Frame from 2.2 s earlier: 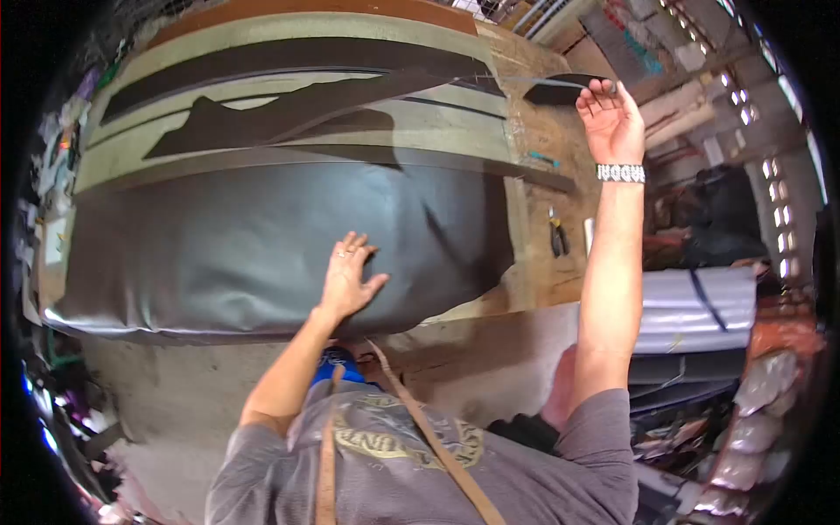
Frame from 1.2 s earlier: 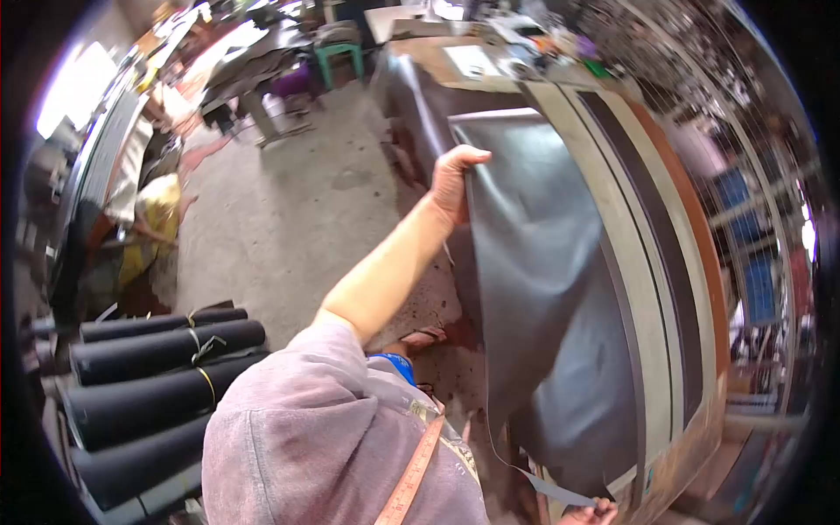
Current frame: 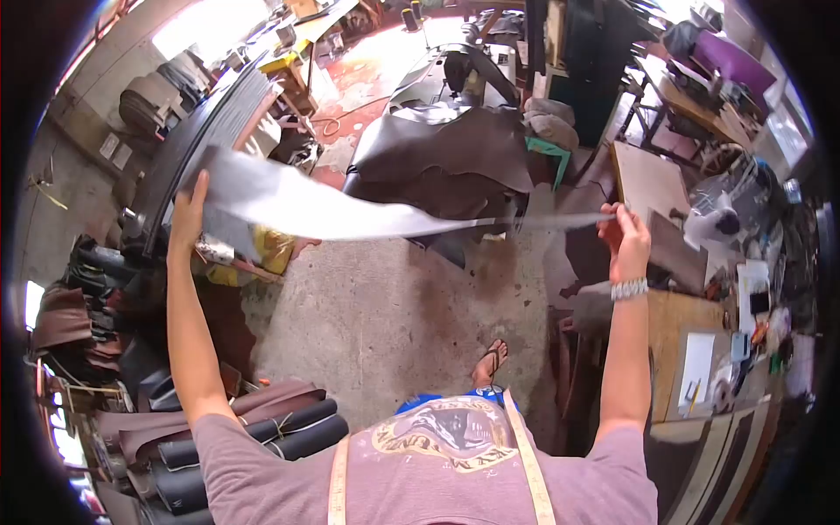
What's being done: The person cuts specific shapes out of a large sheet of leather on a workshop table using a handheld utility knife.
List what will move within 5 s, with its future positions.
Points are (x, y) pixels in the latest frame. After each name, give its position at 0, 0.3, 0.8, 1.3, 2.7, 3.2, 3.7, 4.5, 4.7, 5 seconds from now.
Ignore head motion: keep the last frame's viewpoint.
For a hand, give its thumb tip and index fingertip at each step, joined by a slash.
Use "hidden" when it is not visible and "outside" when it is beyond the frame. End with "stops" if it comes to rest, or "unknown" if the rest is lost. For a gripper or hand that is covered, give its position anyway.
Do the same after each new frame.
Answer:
irregular dark leather offcut: (335, 215) (363, 104) (436, 146) hidden hidden hidden hidden hidden hidden hidden
large dark brown leather sheet: (667, 472) (667, 472) (667, 472) (667, 472) (667, 472) (667, 472) (667, 472) outside outside outside
left hand: (201, 175)/(206, 175) (248, 84)/(246, 83) (328, 273)/(322, 284) (362, 287)/(359, 286) outside outside outside outside outside outside
right hand: (623, 208)/(616, 208) (616, 110)/(610, 110) (525, 298)/(526, 304) (496, 352)/(498, 353) unknown

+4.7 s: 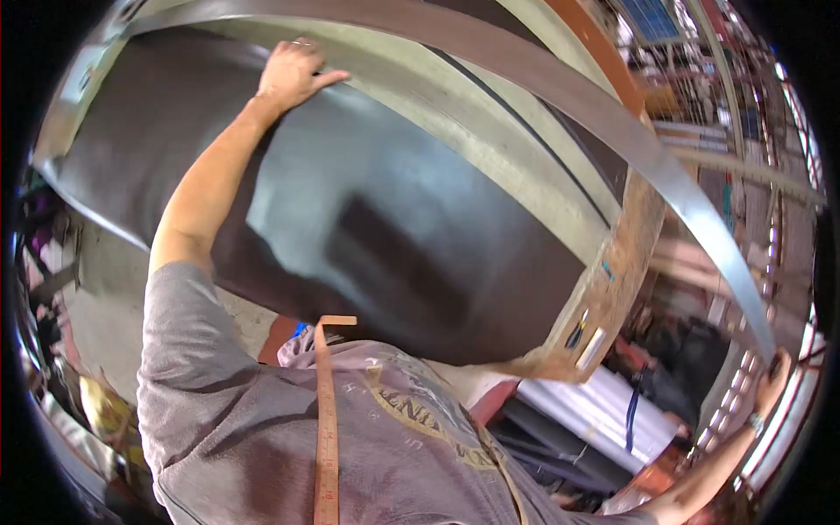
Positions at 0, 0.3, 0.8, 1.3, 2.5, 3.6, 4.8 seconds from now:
large dark brown leather sheet: (328, 203) (357, 211) (390, 215) (327, 166) (327, 166) (302, 166) (253, 138)
long metal ruler: (505, 56) (522, 83) (621, 158) (612, 185) (424, 142) (331, 95) (331, 95)
left hand: (344, 73)/(315, 62) (361, 49)/(351, 32) (489, 173)/(496, 143) (565, 245)/(574, 214) (312, 294)/(278, 278) (70, 168)/(76, 176) (73, 165)/(56, 185)
right hand: (770, 373)/(782, 347) (781, 387)/(794, 358) (757, 349)/(770, 323) (700, 295)/(709, 283) (600, 288)/(600, 272) (473, 311)/(486, 317) (485, 295)/(506, 298)

